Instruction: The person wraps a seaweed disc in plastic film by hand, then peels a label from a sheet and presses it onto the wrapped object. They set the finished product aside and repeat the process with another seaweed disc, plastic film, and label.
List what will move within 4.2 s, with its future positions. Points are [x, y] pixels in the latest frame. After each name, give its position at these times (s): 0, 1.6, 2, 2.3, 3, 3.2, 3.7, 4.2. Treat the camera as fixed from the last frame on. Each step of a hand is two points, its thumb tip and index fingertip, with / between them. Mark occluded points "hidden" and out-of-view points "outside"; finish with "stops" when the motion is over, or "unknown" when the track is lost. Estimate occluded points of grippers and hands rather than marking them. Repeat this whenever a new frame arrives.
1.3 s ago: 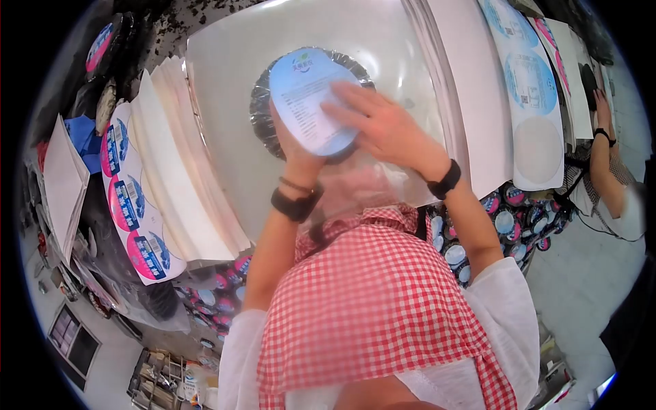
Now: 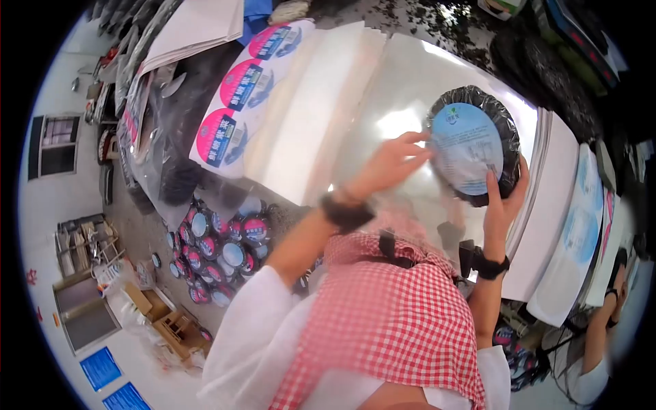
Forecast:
round pink and blue label: [221, 137] [438, 97] [479, 145] [481, 142] hidden hidden hidden hidden
dark seaweed disc: hidden hidden hidden hidden [570, 101] [570, 89] [452, 166] [460, 150]
left hand: [418, 156]/[419, 145] [399, 136]/[414, 110] [451, 176]/[475, 162] [472, 164]/[485, 140] [264, 89]/[325, 32] [325, 68]/[386, 51] [405, 123]/[401, 103] [434, 138]/[434, 119]
right hand: [489, 172]/[507, 154] [492, 172]/[509, 157] [493, 175]/[508, 158] [495, 179]/[506, 159] [551, 94]/[554, 77] [561, 109]/[565, 90] [490, 209]/[499, 186] [482, 158]/[499, 141]

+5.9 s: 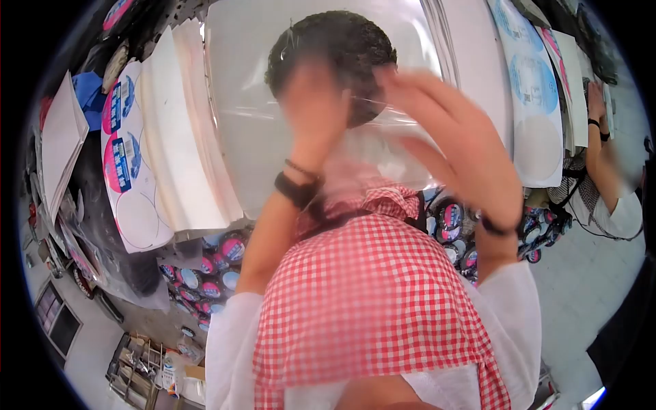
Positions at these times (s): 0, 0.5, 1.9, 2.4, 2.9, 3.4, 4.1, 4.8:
clear plastic film sheet: [328, 92] [332, 75] [328, 57] [331, 62] [327, 70] [311, 73] [313, 74] [321, 74]
left hand: [349, 94]/[323, 61] [328, 84]/[320, 55] [330, 82]/[318, 55] [341, 79]/[320, 45] [338, 77]/[324, 42] [336, 58]/[332, 34] [350, 61]/[351, 52] [353, 61]/[351, 53]
right hand: [395, 141]/[381, 112] [339, 92]/[347, 61] [339, 80]/[337, 58] [334, 76]/[334, 45] [335, 70]/[341, 36] [339, 70]/[347, 39] [437, 86]/[454, 65] [465, 76]/[470, 60]

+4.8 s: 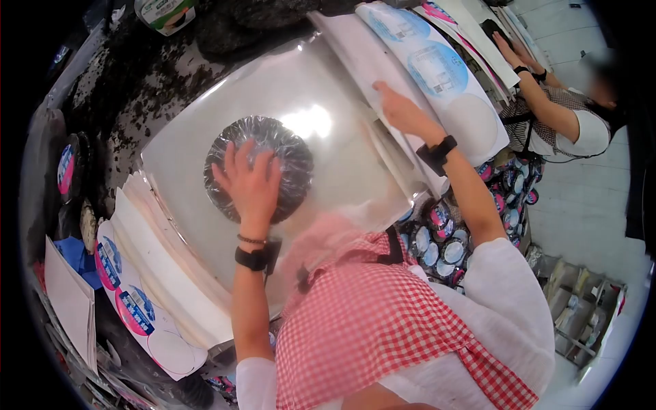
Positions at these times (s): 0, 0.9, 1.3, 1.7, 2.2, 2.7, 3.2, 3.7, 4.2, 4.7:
dark seaweed disc: [258, 170] [264, 170] [264, 171] [262, 172] [265, 171] [264, 171] [255, 172] [260, 169] [257, 170] [252, 182]
clear plastic film sheet: [258, 170] [264, 170] [264, 171] [262, 172] [265, 171] [264, 171] [255, 172] [260, 169] [257, 170] [252, 182]
round light blue label: [438, 69] [437, 70] [441, 70] [436, 71] [436, 70] [543, 76] [251, 165] [254, 173] [252, 172] [248, 182]
left hand: [273, 161]/[269, 155] [270, 163]/[269, 151] [270, 163]/[267, 151] [269, 162]/[266, 151] [270, 163]/[267, 151] [270, 160]/[251, 143] [276, 171]/[258, 155] [272, 187]/[249, 168] [261, 196]/[238, 172] [215, 209]/[196, 207]
right hand: [373, 110]/[371, 91] [417, 85]/[420, 80] [421, 85]/[422, 84] [424, 87]/[427, 82] [424, 87]/[426, 83] [535, 92]/[532, 88] [293, 175]/[267, 173] [240, 169]/[234, 140] [236, 188]/[221, 160] [281, 225]/[253, 192]

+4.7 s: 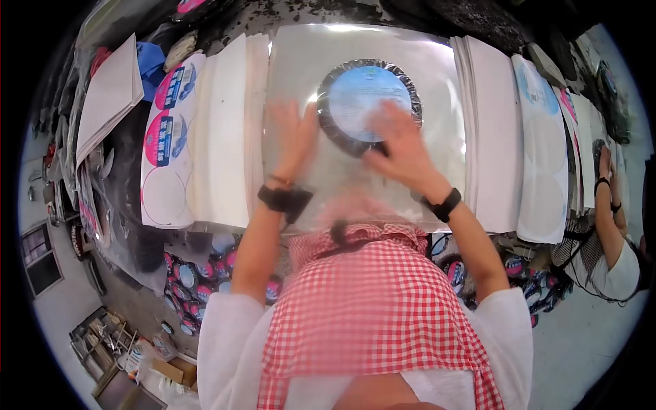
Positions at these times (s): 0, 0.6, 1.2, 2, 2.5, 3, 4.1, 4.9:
dark seaweed disc: [369, 108] [357, 107] [355, 107] [354, 107] [354, 107] [353, 107] [338, 125] [177, 6]
clear plastic film sheet: [369, 108] [357, 107] [355, 107] [354, 107] [354, 107] [353, 107] [338, 125] [177, 6]
round pink and blue label: [166, 138] [166, 138] [167, 139] [166, 136] [68, 198] [352, 101] [338, 122] [172, 4]
left hand: [317, 107]/[299, 96] [269, 143]/[273, 137] [187, 141]/[183, 141] [180, 137]/[176, 137] [97, 198]/[98, 188] [353, 142]/[359, 114] [305, 117]/[301, 104] [148, 17]/[166, 13]

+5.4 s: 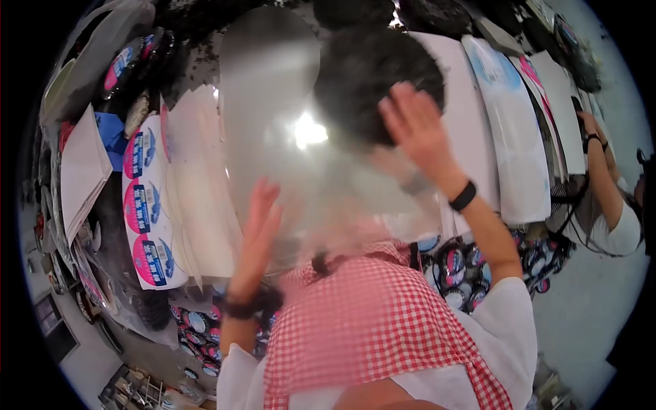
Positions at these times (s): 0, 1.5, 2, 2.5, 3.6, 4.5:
dark seaweed disc: [377, 87] [335, 145] [332, 142] [330, 135] stops
clear plastic film sheet: [323, 164] [327, 156] [328, 149] [328, 140] [328, 125] [328, 137]
left hand: [267, 201]/[259, 172] [294, 238]/[290, 232] [348, 182]/[323, 160] [332, 158]/[316, 135] [318, 151]/[317, 127] [327, 146]/[321, 118]
right hand: [400, 122]/[387, 97] [332, 167]/[332, 149] [352, 173]/[360, 165] [359, 176]/[370, 149] [325, 148]/[335, 123] [323, 140]/[325, 119]

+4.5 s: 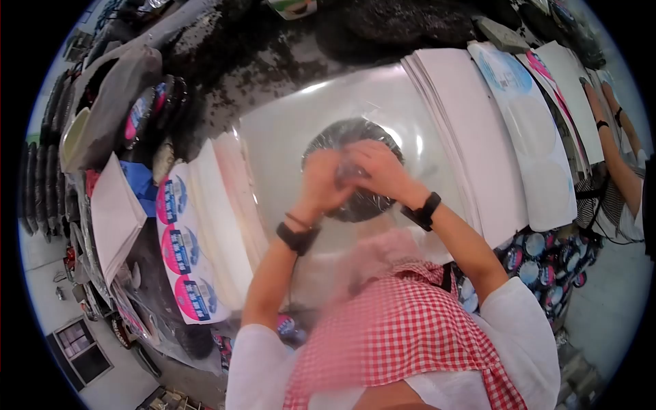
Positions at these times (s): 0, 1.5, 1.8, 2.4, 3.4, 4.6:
round light blue label: [503, 72] [508, 69] [503, 72] [505, 70] [349, 171] [348, 176]
left hand: [353, 183]/[343, 157] [367, 167]/[366, 161] [366, 168]/[365, 163] [366, 168]/[363, 154] [371, 186]/[357, 164] [330, 203]/[318, 187]
right hand: [348, 179]/[347, 158] [487, 82]/[492, 76] [489, 83]/[491, 78] [491, 76]/[494, 69] [378, 191]/[360, 165] [374, 179]/[385, 145]

